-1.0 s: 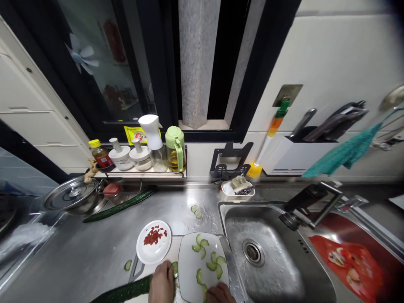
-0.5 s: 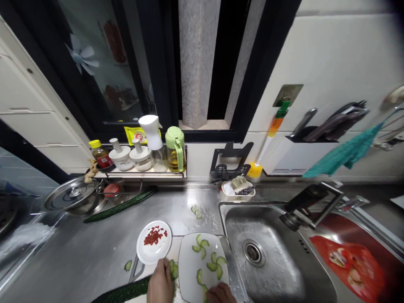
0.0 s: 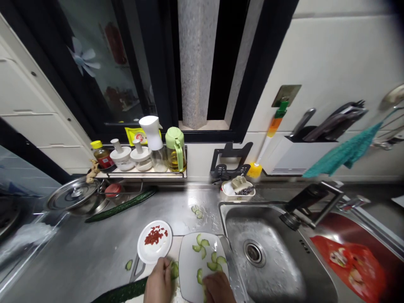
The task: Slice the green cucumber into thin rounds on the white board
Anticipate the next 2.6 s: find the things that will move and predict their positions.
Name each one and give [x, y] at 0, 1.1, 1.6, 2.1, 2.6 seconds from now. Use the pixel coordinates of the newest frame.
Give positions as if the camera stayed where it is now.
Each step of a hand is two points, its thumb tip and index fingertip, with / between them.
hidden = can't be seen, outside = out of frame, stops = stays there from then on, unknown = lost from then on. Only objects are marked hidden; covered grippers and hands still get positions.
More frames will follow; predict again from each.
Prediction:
thin cucumber slice: [171, 268] [199, 275] [203, 278] stops
left hand: [168, 264]/[170, 269] [198, 276]/[197, 273] [192, 287]/[195, 288] stops

